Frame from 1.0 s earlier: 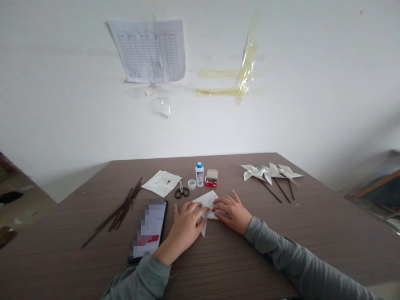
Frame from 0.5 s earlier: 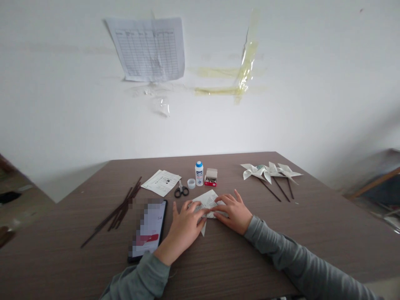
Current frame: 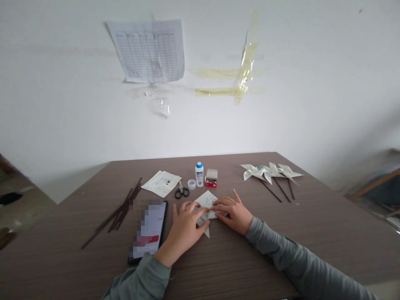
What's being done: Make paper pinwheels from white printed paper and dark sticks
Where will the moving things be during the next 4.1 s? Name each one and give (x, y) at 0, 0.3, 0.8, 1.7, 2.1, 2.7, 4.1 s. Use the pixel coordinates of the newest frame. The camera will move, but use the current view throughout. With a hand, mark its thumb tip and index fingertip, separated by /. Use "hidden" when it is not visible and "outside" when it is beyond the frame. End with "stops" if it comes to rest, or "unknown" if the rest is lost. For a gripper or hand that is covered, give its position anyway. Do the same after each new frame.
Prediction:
right hand: (215, 214)/(207, 213) (215, 216)/(207, 214) (214, 213)/(207, 213) (213, 212)/(206, 213) (212, 208)/(208, 213) (211, 210)/(207, 215) (211, 206)/(208, 215)

